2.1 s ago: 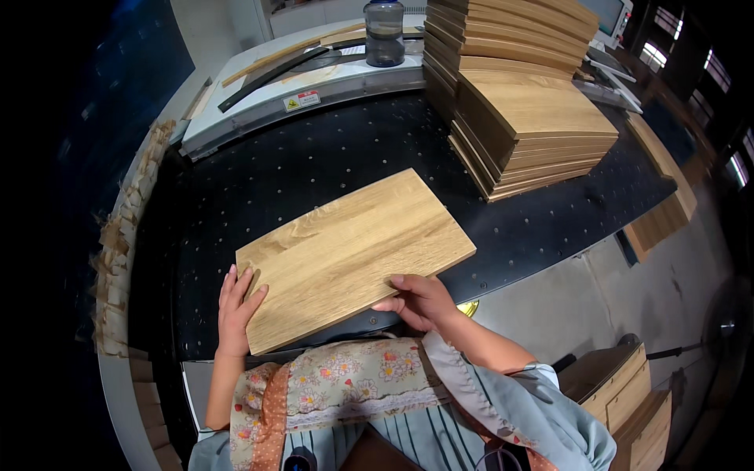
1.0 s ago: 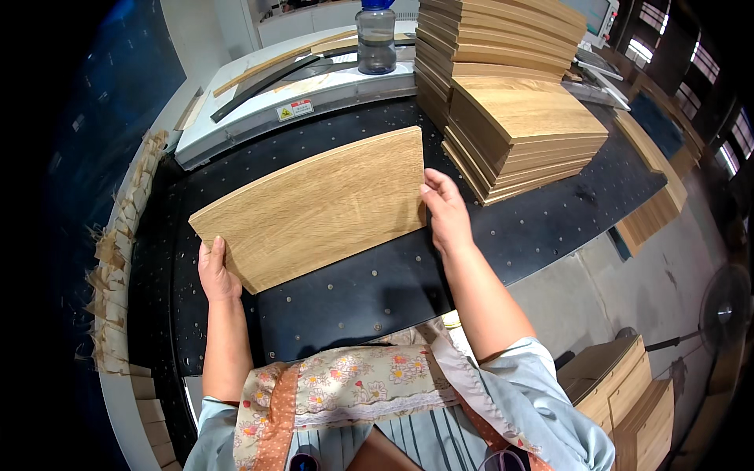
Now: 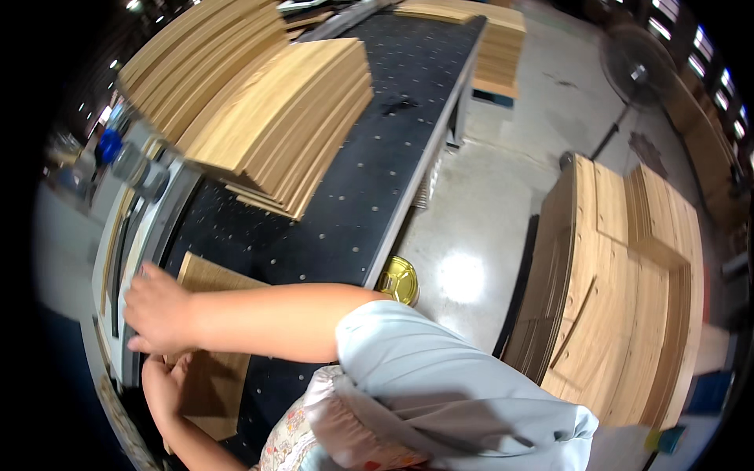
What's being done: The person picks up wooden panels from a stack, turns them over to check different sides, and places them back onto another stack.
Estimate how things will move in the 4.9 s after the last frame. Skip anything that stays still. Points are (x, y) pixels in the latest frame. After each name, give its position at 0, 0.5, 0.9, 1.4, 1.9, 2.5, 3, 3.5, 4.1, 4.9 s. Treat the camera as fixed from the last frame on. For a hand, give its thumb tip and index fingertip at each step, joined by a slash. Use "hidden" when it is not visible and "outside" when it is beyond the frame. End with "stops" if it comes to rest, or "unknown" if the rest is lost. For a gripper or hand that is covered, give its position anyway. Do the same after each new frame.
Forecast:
left hand: (185, 357)/(172, 341) (173, 364)/(169, 355) (171, 361)/(168, 354) (194, 374)/(170, 372) (202, 374)/(179, 381) (203, 366)/(182, 373) (193, 359)/(181, 367) (201, 366)/(181, 373) (194, 366)/(179, 377) (202, 371)/(183, 366)
right hand: (143, 345)/(144, 317) (152, 337)/(166, 325) (153, 344)/(171, 327) (194, 363)/(188, 334) (196, 363)/(189, 334) (196, 357)/(191, 327) (197, 350)/(188, 326) (187, 356)/(187, 327) stops

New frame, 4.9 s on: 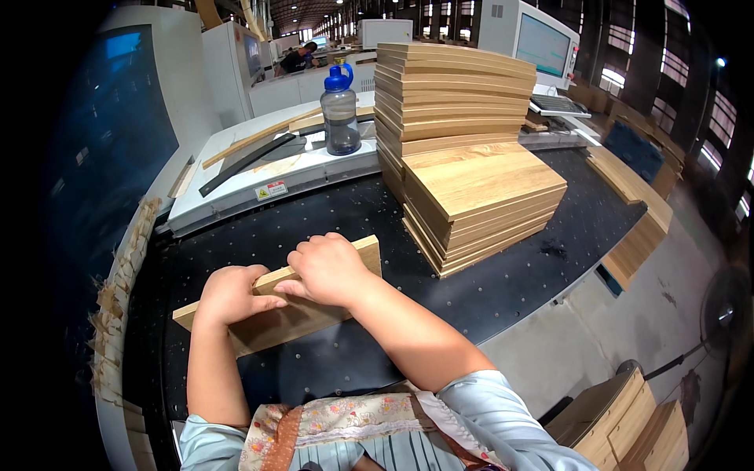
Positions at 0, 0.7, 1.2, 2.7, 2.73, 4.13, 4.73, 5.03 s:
light oak wooden panel: (286, 311) (280, 307) (272, 309) (286, 303) (289, 300) (290, 302) (270, 304) (233, 312)
left hand: (283, 305)/(265, 284) (284, 284)/(264, 285) (290, 284)/(266, 286) (280, 286)/(259, 280) (280, 286)/(258, 279) (267, 280)/(249, 272) (215, 315)/(201, 280) (197, 355)/(209, 319)
right hand: (287, 289)/(304, 271) (288, 282)/(309, 269) (293, 278)/(310, 266) (285, 280)/(306, 263) (284, 279)/(305, 262) (276, 280)/(301, 259) (290, 283)/(312, 261) (308, 294)/(316, 272)

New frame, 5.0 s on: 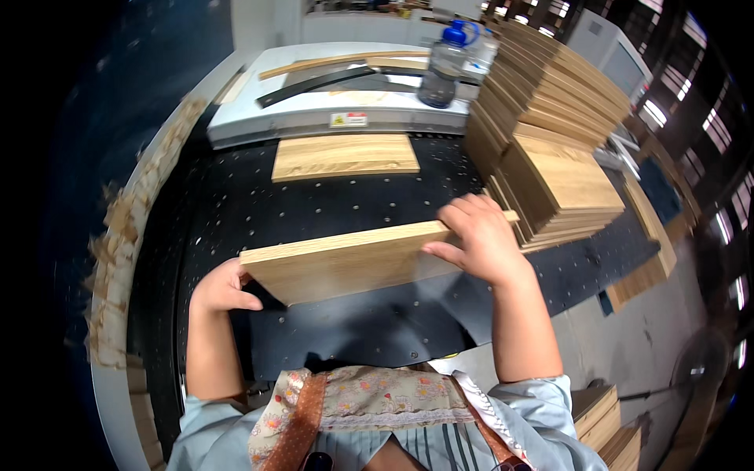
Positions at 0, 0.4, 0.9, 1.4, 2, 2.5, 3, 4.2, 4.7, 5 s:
light oak wooden panel: (368, 259) (347, 276) (351, 218) (330, 169) (290, 172) (312, 171) (310, 171) (243, 164) (244, 163) (250, 163)
oak panel with drilled holes: (345, 155) (345, 155) (338, 161) (327, 278) (333, 297) (332, 291) (352, 298) stops
left hand: (253, 302)/(270, 254) (302, 216)/(300, 190) (318, 216)/(305, 192) (297, 357)/(291, 341) (287, 365)/(285, 357) (325, 281)/(323, 257) (395, 202)/(401, 181) (308, 176)/(290, 158) (306, 177)/(289, 159) (302, 179)/(286, 160)
right hand: (429, 248)/(445, 226) (411, 286)/(421, 272) (474, 253)/(473, 225) (387, 169)/(393, 157) (355, 184)/(353, 168) (485, 305)/(486, 281) (483, 315)/(494, 295) (491, 311)/(500, 291) (489, 315)/(497, 295) (483, 315)/(494, 295)

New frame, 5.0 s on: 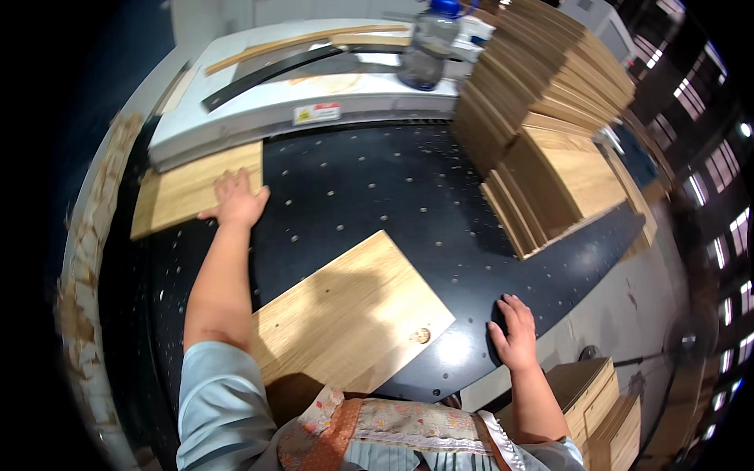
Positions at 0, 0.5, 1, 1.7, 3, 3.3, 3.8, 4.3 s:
light oak wooden panel: (577, 168) (577, 168) (577, 168) (566, 237) (446, 259) (444, 254) (444, 304) (429, 274)
left hand: (264, 192)/(242, 170) (308, 256)/(289, 228) (383, 293)/(362, 262) (413, 274)/(431, 249) (348, 364)/(347, 297) (345, 365)/(345, 291) (313, 384)/(326, 383) outside
right hand: (493, 327)/(502, 304) (481, 326)/(490, 307) (560, 239)/(580, 220) (510, 311)/(519, 293) (561, 287)/(551, 259) (557, 286)/(549, 261) (524, 324)/(511, 285) (517, 320)/(504, 280)

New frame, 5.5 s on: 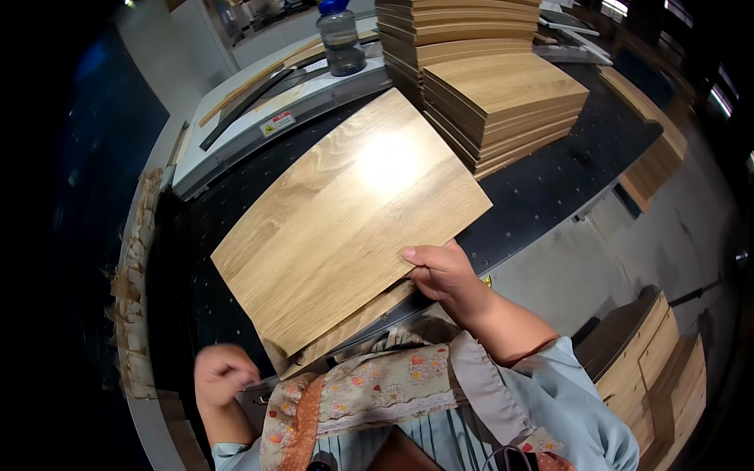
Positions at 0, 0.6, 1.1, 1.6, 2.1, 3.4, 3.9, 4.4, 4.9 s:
light oak wooden panel: (351, 224) (333, 220) (324, 211) (308, 214) (312, 230) (292, 210) (281, 208) (300, 189) (296, 183)
left hand: (247, 371)/(250, 369) (221, 319)/(234, 298) (217, 319)/(229, 296) (214, 323)/(224, 299) (205, 321)/(206, 296) (227, 281)/(241, 258) (217, 264)/(235, 249) (215, 285)/(227, 264) (211, 296)/(224, 267)
right hand: (411, 245)/(402, 238) (379, 286)/(369, 243) (367, 289)/(355, 241) (353, 278)/(343, 245) (383, 242)/(363, 242) (386, 223)/(375, 213) (387, 213)/(376, 210) (361, 246)/(353, 238) (351, 257)/(346, 253)

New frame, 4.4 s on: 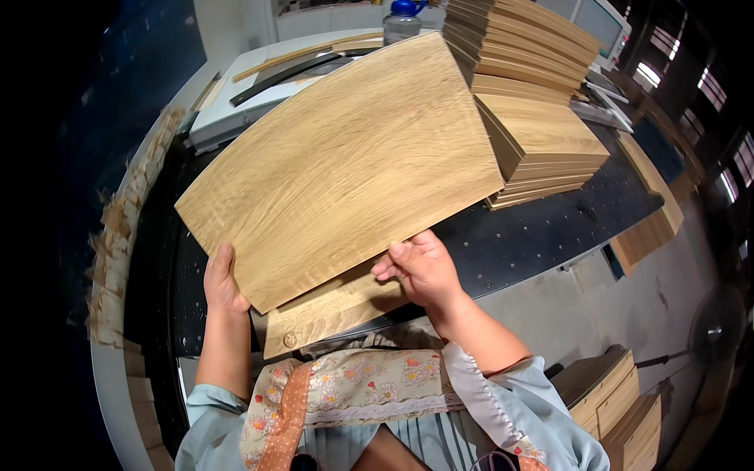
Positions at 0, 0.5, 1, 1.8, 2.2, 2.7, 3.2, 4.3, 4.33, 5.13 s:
light oak wooden panel: (344, 171) (341, 164) (326, 172) (321, 185) (374, 133) (326, 235) (328, 236) stops
left hand: (223, 242)/(238, 224) (216, 251)/(234, 227) (212, 263)/(218, 229) (247, 196)/(254, 165) (232, 212)/(214, 184) (263, 279)/(284, 262) (270, 284)/(289, 262) (265, 287)/(287, 267) stops
right hand: (393, 242)/(385, 233) (381, 249)/(374, 245) (379, 235)/(373, 237) (389, 186)/(364, 161) (419, 158)/(416, 146) (376, 248)/(364, 236) (388, 249)/(373, 236) (378, 251)/(364, 240) stops

